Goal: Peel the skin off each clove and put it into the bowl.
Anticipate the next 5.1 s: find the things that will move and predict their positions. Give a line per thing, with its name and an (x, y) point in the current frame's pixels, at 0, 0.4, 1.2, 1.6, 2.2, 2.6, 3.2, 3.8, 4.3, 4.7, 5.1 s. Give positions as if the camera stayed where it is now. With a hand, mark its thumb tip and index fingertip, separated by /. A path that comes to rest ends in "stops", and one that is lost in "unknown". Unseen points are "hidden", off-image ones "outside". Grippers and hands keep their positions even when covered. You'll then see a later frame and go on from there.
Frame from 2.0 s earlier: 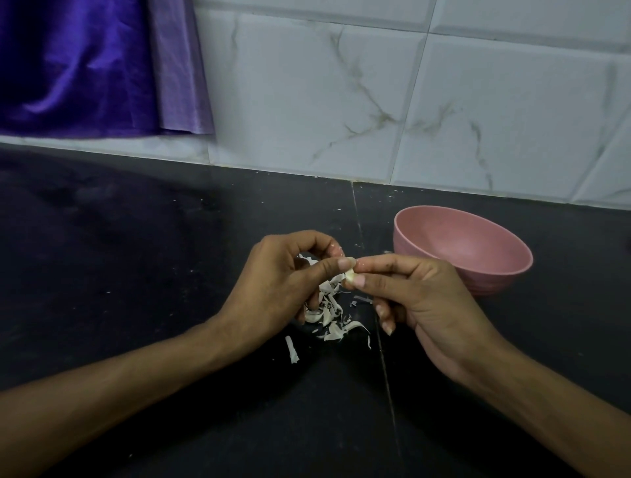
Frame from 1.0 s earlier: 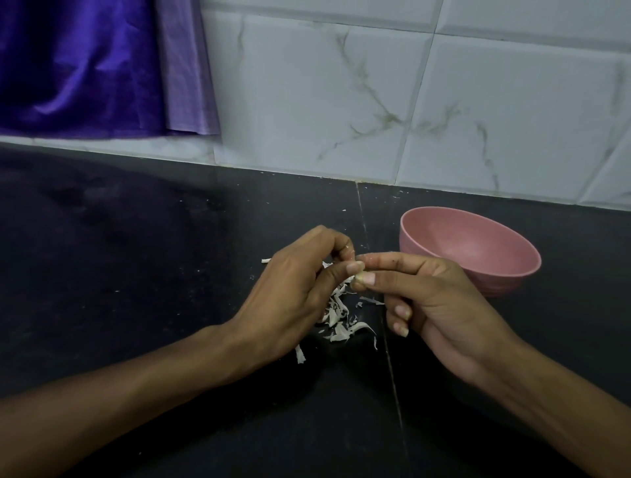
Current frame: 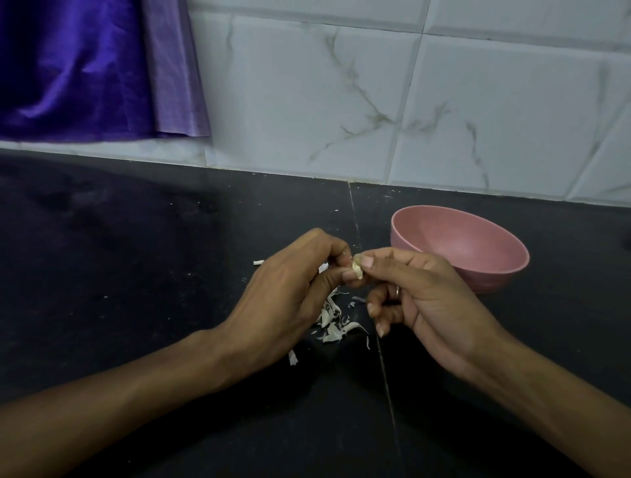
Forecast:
small pale garlic clove: (357, 267) (360, 263) (377, 244) (365, 252) (357, 261) (356, 261) (360, 254) (355, 259) (352, 262) (348, 256) (355, 263)
left hand: (352, 266)/(348, 268) (354, 267)/(349, 268) (351, 262)/(343, 266) (343, 274)/(349, 254) (349, 268)/(359, 268) (346, 261)/(348, 267) (346, 259)/(358, 269) (354, 265)/(351, 268) (350, 268)/(351, 273) (346, 266)/(351, 274) (356, 266)/(350, 281)
right hand: (359, 263)/(344, 269) (363, 259)/(345, 264) (378, 244)/(365, 246) (372, 250)/(356, 254) (366, 258)/(355, 263) (367, 256)/(352, 262) (373, 252)/(356, 253) (365, 263)/(348, 261) (362, 267)/(348, 265) (368, 259)/(352, 256) (369, 255)/(355, 252)

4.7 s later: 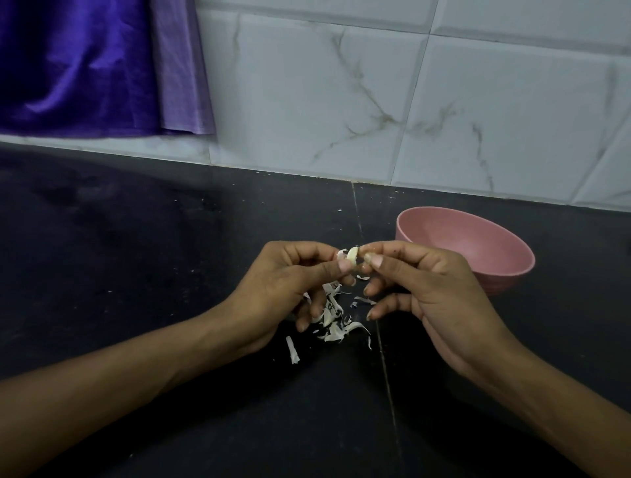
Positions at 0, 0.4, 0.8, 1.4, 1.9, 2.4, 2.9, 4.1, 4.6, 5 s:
small pale garlic clove: (352, 256) (359, 263) (358, 265) (360, 264) (359, 259) (356, 256) (351, 257) (361, 263) (361, 266) (371, 259)
left hand: (350, 265)/(354, 274) (359, 266)/(353, 281) (358, 269)/(348, 281) (359, 267)/(357, 277) (353, 266)/(355, 275) (349, 265)/(357, 275) (341, 253)/(343, 269) (353, 261)/(355, 280) (349, 261)/(351, 278) (347, 261)/(346, 268)
right hand: (372, 260)/(355, 256) (373, 255)/(359, 252) (368, 260)/(355, 262) (370, 258)/(352, 266) (371, 257)/(349, 260) (371, 256)/(356, 257) (365, 267)/(354, 244) (367, 271)/(348, 253) (363, 276)/(364, 263) (368, 264)/(369, 255)

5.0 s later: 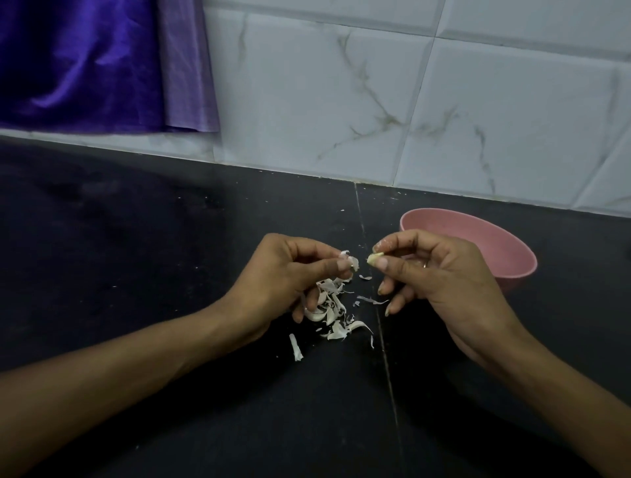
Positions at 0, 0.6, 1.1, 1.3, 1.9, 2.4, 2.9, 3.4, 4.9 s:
small pale garlic clove: (375, 258) (373, 258) (369, 262) (372, 257) (365, 263) (357, 262) (358, 270) (355, 264) (353, 255)
left hand: (351, 260)/(349, 267) (344, 263)/(341, 266) (344, 266)/(345, 263) (347, 264)/(346, 264) (364, 273)/(357, 246) (363, 276)/(348, 244) (364, 283)/(342, 247) (360, 274)/(333, 244) (357, 264)/(334, 238)
right hand: (372, 264)/(373, 255) (372, 262)/(374, 254) (369, 268)/(361, 255) (372, 264)/(366, 255) (368, 263)/(363, 260) (375, 250)/(353, 233) (360, 273)/(363, 243) (371, 257)/(387, 234) (370, 257)/(383, 232)

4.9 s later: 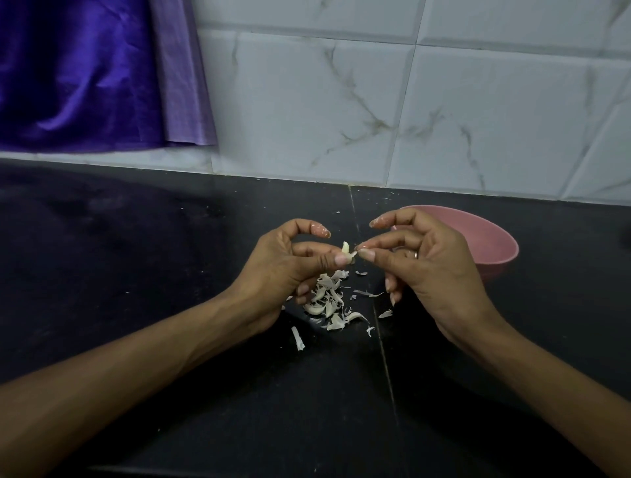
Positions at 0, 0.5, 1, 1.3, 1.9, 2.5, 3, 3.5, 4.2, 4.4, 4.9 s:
small pale garlic clove: (346, 250) (348, 253) (342, 243) (344, 244) (359, 260) (353, 265) (359, 268) (414, 252) hidden hidden hidden
left hand: (350, 258)/(328, 236) (352, 261)/(331, 238) (345, 253)/(330, 234) (345, 248)/(334, 232) (357, 268)/(336, 235) (356, 285)/(337, 236) (340, 257)/(333, 261) (354, 259)/(352, 255) (409, 264)/(384, 259) (363, 276)/(353, 273) (309, 261)/(320, 257)
right hand: (362, 252)/(373, 228) (359, 254)/(366, 228) (365, 250)/(375, 227) (365, 247)/(365, 237) (358, 259)/(373, 244) (355, 259)/(381, 245) (361, 261)/(375, 245) (407, 240)/(414, 230) (469, 228)/(464, 222) (411, 281)/(400, 276) (326, 305)/(309, 295)

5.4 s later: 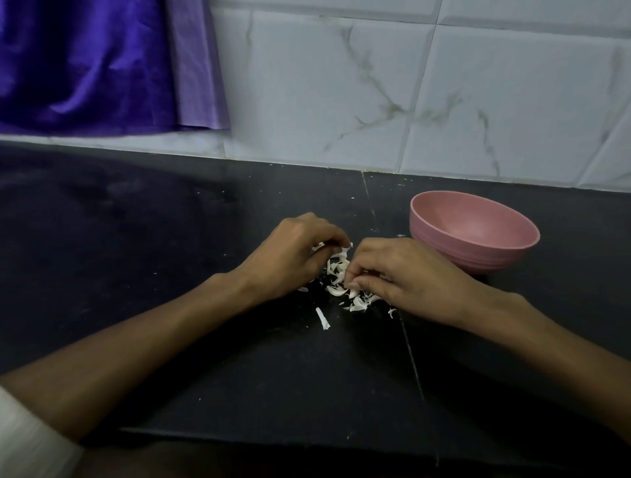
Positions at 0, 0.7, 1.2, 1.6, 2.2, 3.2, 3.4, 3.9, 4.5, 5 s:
curved white garlic clove: (336, 291) (350, 290) (365, 258) (360, 256) (360, 246) (365, 257) stops
left hand: (336, 247)/(348, 243) (340, 251)/(351, 246) (364, 266)/(366, 249) (355, 258)/(356, 249) (353, 254)/(352, 247) (362, 253)/(354, 252) (366, 250)/(358, 255) (357, 238)/(347, 234) (365, 259)/(361, 253) (366, 257)/(363, 254)
right hand: (351, 282)/(341, 282) (354, 293)/(349, 290) (366, 262)/(367, 259) (365, 260)/(360, 259) (368, 261)/(359, 244) (371, 254)/(367, 251) (371, 253)/(366, 251) (373, 248)/(369, 247) (371, 252)/(365, 252) (373, 244)/(372, 250)

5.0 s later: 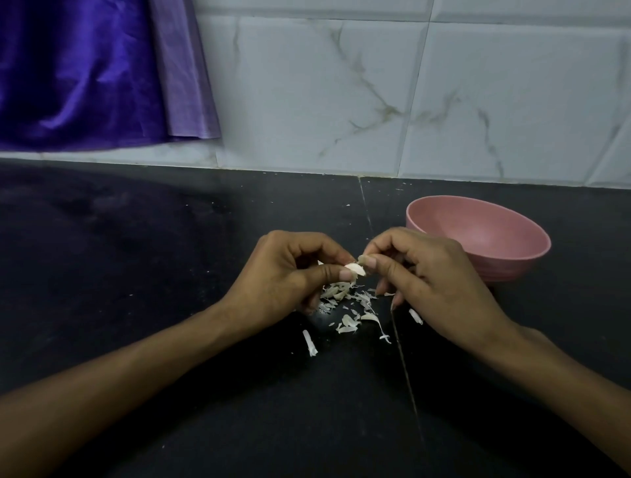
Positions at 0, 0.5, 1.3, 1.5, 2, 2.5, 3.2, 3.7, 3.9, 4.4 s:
curved white garlic clove: (355, 269) (348, 248) (353, 258) (355, 259) (346, 245) (355, 257) (359, 265) (358, 238) (346, 245) (359, 259)
left hand: (355, 274)/(352, 270) (343, 251)/(350, 258) (352, 258)/(358, 274) (352, 258)/(362, 275) (342, 247)/(348, 262) (350, 258)/(357, 273) (353, 269)/(355, 283) (353, 243)/(361, 259) (343, 246)/(352, 264) (353, 260)/(363, 274)
right hand: (364, 258)/(363, 265) (365, 259)/(361, 262) (355, 274)/(362, 262) (357, 272)/(365, 268) (374, 255)/(361, 235) (365, 260)/(364, 255) (364, 264)/(364, 259) (356, 275)/(362, 277) (371, 249)/(373, 236) (369, 259)/(365, 256)

